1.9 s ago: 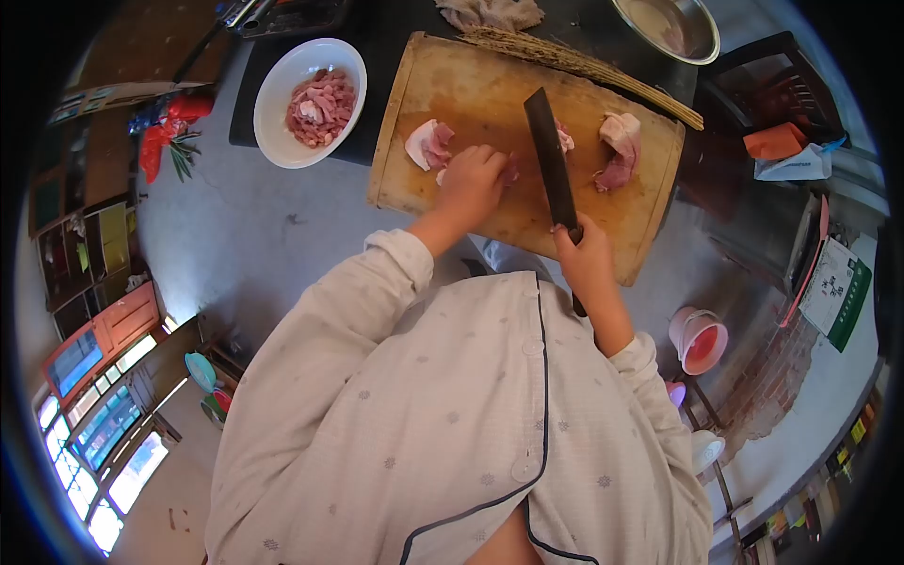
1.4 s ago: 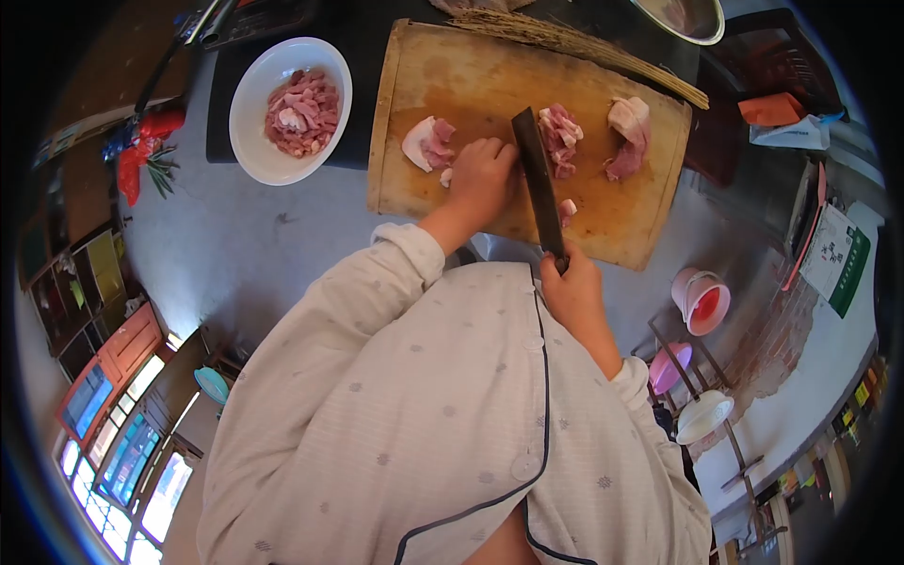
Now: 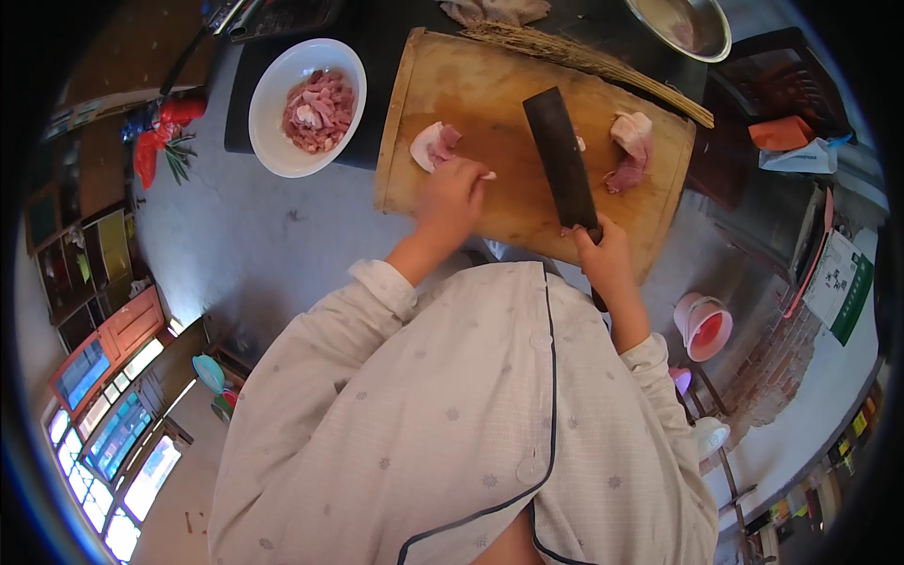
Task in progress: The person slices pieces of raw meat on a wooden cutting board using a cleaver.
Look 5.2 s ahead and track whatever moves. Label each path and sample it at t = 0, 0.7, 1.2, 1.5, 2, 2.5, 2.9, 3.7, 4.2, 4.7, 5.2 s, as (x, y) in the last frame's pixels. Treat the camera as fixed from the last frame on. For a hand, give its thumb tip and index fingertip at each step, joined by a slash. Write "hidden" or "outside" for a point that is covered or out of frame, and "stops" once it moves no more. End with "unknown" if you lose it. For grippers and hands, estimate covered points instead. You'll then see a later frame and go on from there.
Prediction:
cleaver: (562, 162) (563, 162) (563, 162) (560, 166) (552, 153) (529, 156) (564, 163) (513, 139) (540, 121) (533, 136) (573, 141)
meat piece with white fat edge: (434, 144) (434, 144) (434, 144) (434, 144) (447, 142) (457, 138) (426, 149) (419, 148) (405, 140) (411, 130) (411, 130)
small scrap of fat: (489, 175) (511, 154) (511, 154) (511, 154) hidden hidden hidden hidden hidden hidden hidden
left hand: (482, 180)/(486, 169) (485, 176)/(481, 168) (487, 163)/(486, 140) (491, 165)/(497, 148) (453, 149)/(437, 131) (458, 139)/(456, 131) (488, 162)/(501, 140) (493, 152)/(493, 143) (478, 151)/(484, 140) (433, 105)/(436, 101) (505, 132)/(511, 121)
right hand: (575, 228)/(577, 219) (576, 228)/(575, 219) (576, 230)/(575, 217) (570, 238)/(572, 225) (567, 222)/(568, 217) (544, 226)/(546, 214) (565, 232)/(566, 220) (526, 206)/(531, 197) (542, 198)/(548, 186) (541, 208)/(544, 199) (569, 215)/(569, 208)

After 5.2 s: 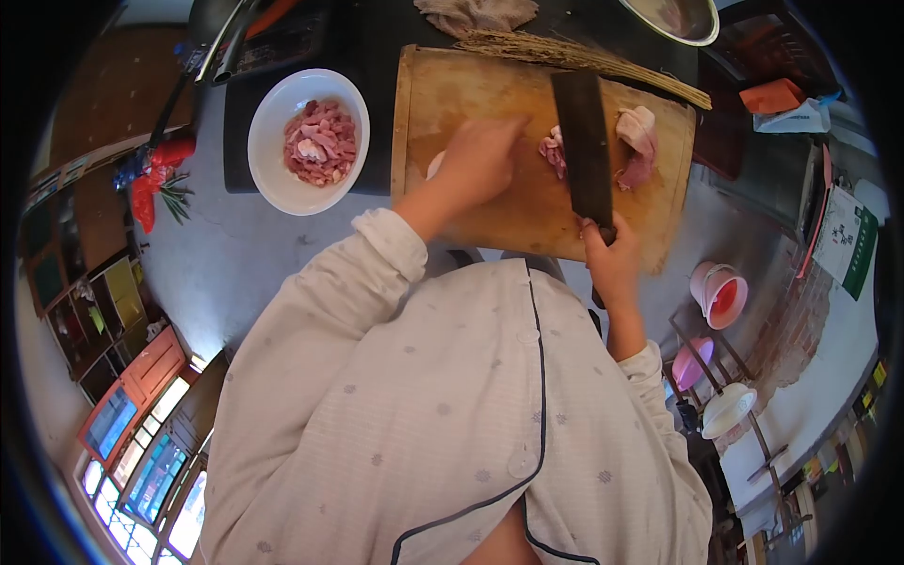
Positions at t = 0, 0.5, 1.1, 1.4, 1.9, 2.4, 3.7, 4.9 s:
cleaver: (583, 148) (542, 163) (566, 155) (541, 172) (496, 148) (487, 133) (577, 129) (557, 203)
meat piece with white fat edge: (435, 165) (447, 177) (492, 165) (497, 162) (484, 153) (482, 148) (496, 162) (482, 155)
left hand: (518, 149)/(522, 137) (434, 178)/(429, 164) (485, 169)/(481, 149) (486, 164)/(488, 149) (485, 159)/(488, 147) (482, 160)/(488, 138) (505, 129)/(511, 128) (524, 177)/(528, 166)
right hand: (589, 222)/(587, 215) (559, 231)/(558, 222) (579, 222)/(579, 213) (568, 246)/(569, 228) (525, 214)/(526, 198) (516, 204)/(518, 179) (569, 207)/(579, 229) (580, 268)/(581, 255)

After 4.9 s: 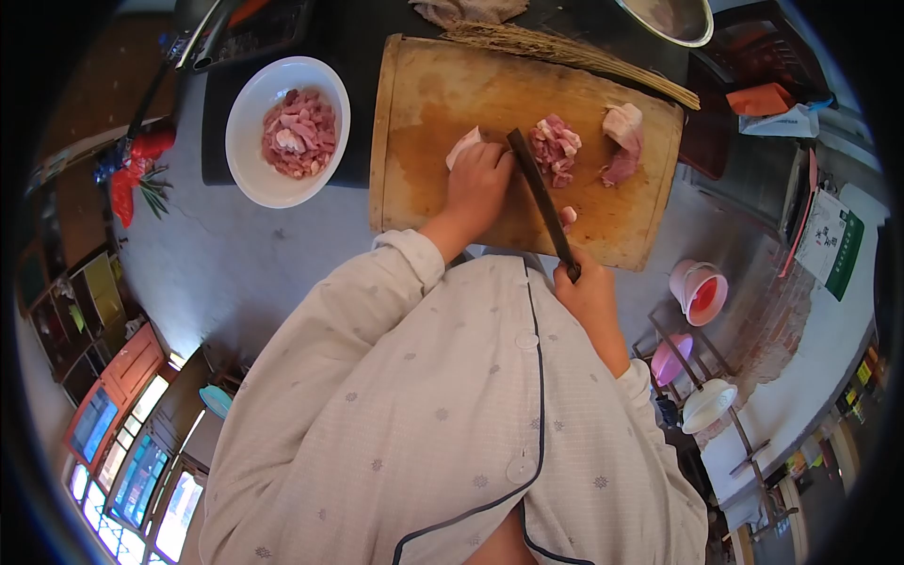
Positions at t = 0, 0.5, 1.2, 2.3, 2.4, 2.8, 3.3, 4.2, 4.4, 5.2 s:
cleaver: (541, 198) (506, 116) (520, 142) (506, 186) (506, 188) (476, 160) (483, 164) (456, 95) (516, 88) (565, 110)
meat piece with white fat edge: (465, 147) (462, 149) (464, 146) (480, 158) (478, 158) (466, 156) (468, 160) (470, 166) stops
left hand: (508, 170)/(512, 160) (508, 171)/(509, 164) (508, 173)/(509, 165) (472, 162)/(471, 148) (471, 157)/(470, 148) (463, 160)/(465, 145) (465, 157)/(465, 141) (461, 163)/(458, 146) (448, 143)/(445, 127) (529, 115)/(527, 121)
right hand: (563, 263)/(564, 250) (532, 179)/(532, 168) (540, 211)/(545, 197) (536, 252)/(537, 239) (535, 253)/(537, 240) (509, 225)/(512, 202) (521, 236)/(518, 201) (488, 153)/(491, 141) (531, 161)/(531, 157) (557, 186)/(569, 200)

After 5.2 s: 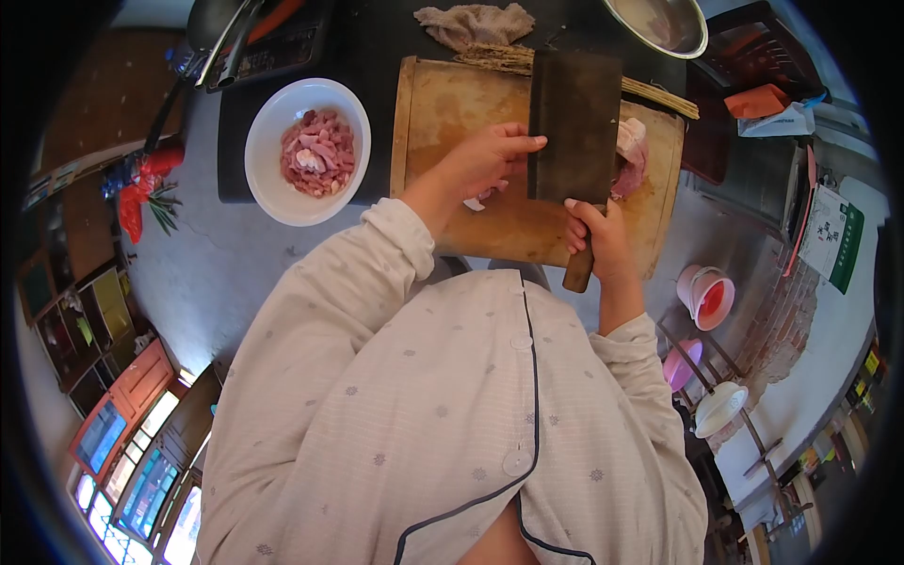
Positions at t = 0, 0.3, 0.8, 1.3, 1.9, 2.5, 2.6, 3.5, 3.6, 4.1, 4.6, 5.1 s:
cleaver: (575, 130) (603, 130) (571, 147) (519, 172) (489, 102) (482, 84) (497, 102) (523, 173) (508, 148) (583, 152) (557, 176) (517, 223)
left hand: (542, 136)/(540, 141) (507, 124)/(512, 133) (492, 167)/(503, 175) (487, 150)/(489, 142) (485, 155)/(486, 142) (484, 150)/(485, 147) (484, 148)/(485, 145) (499, 160)/(493, 153) (497, 165)/(493, 158) (535, 157)/(532, 151) (488, 200)/(490, 192) (478, 205)/(485, 193)
right hand: (570, 202)/(581, 214) (590, 198)/(599, 216) (568, 220)/(566, 222) (538, 236)/(539, 226) (507, 172)/(510, 167) (495, 146)/(498, 144) (516, 163)/(517, 157) (552, 235)/(552, 217) (536, 211)/(537, 195) (592, 224)/(586, 213) (579, 238)/(578, 222) (553, 276)/(550, 257)

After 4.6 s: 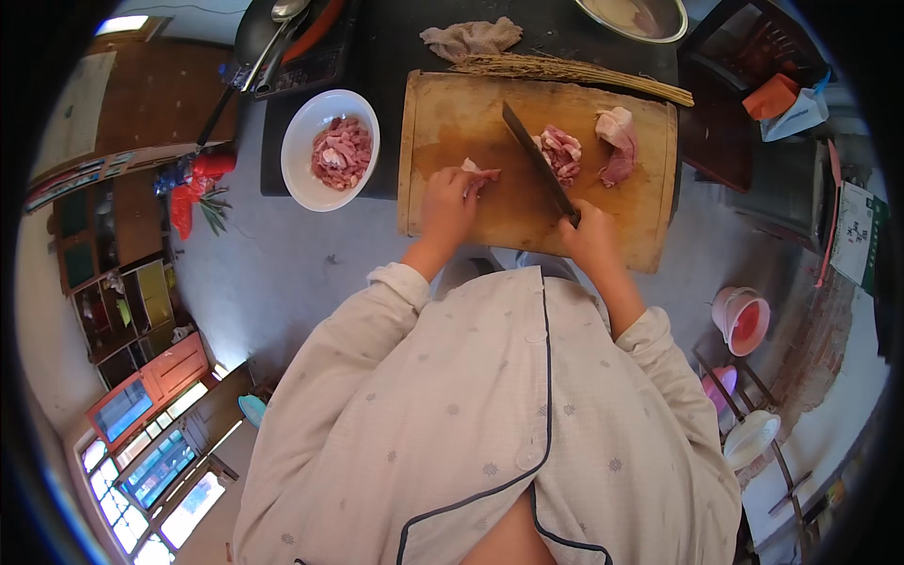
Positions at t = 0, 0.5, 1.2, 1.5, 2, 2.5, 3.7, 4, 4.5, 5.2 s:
cleaver: (538, 161) (498, 201) (503, 193) (499, 193) (464, 169) (474, 176) (496, 133) (490, 194) (476, 192) (462, 168)
meat piece with white fat edge: (477, 175) (469, 171) (461, 174) (468, 181) (455, 174) hidden (454, 173) (459, 181) (454, 182) (451, 183)
thin strip of meat: hidden hidden hidden hidden (485, 172) (487, 172) (496, 132) (498, 123) stops
left hand: (475, 185)/(477, 178) (468, 190)/(473, 180) (463, 193)/(464, 179) (469, 187)/(463, 176) (468, 183)/(461, 174) (465, 184)/(460, 174) (460, 180)/(457, 171) (459, 188)/(459, 175) stops
right hand: (562, 218)/(564, 205) (530, 250)/(529, 233) (541, 246)/(540, 231) (539, 238)/(540, 224) (508, 213)/(507, 197) (508, 218)/(506, 200) (526, 190)/(530, 178) (523, 240)/(525, 231) (511, 231)/(502, 208) (497, 212)/(492, 196)

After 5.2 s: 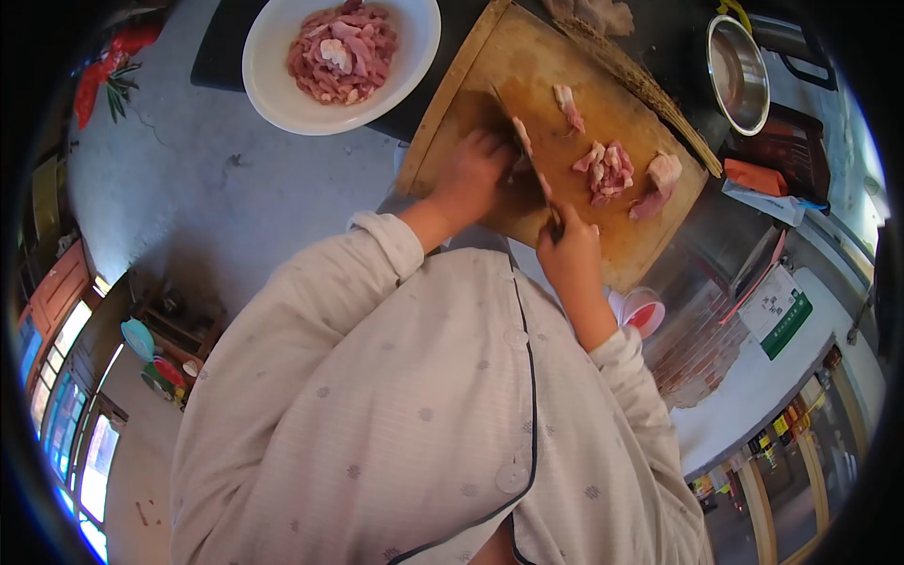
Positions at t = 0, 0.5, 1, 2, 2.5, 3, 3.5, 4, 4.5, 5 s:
cleaver: (523, 148) (539, 177) (511, 143) (576, 141) (536, 140) (536, 132) (585, 110) (528, 134) (532, 110) (535, 155)
meat piece with white fat edge: (513, 167) (518, 167) (515, 170) (528, 150) (523, 154) (521, 155) (522, 149) (516, 157) stops
left hand: (506, 166)/(512, 158) (508, 169)/(516, 158) (506, 168)/(512, 159) (518, 154)/(523, 147) (515, 150)/(522, 144) (514, 149)/(521, 144) (510, 151)/(520, 144) (503, 148)/(516, 145) stops
right hand: (549, 221)/(549, 199) (572, 252)/(563, 216) (546, 214)/(547, 196) (579, 213)/(581, 202) (537, 214)/(541, 196) (532, 204)/(536, 184) (572, 190)/(577, 178) (526, 208)/(534, 193) (530, 183)/(535, 168) (537, 238)/(541, 221)

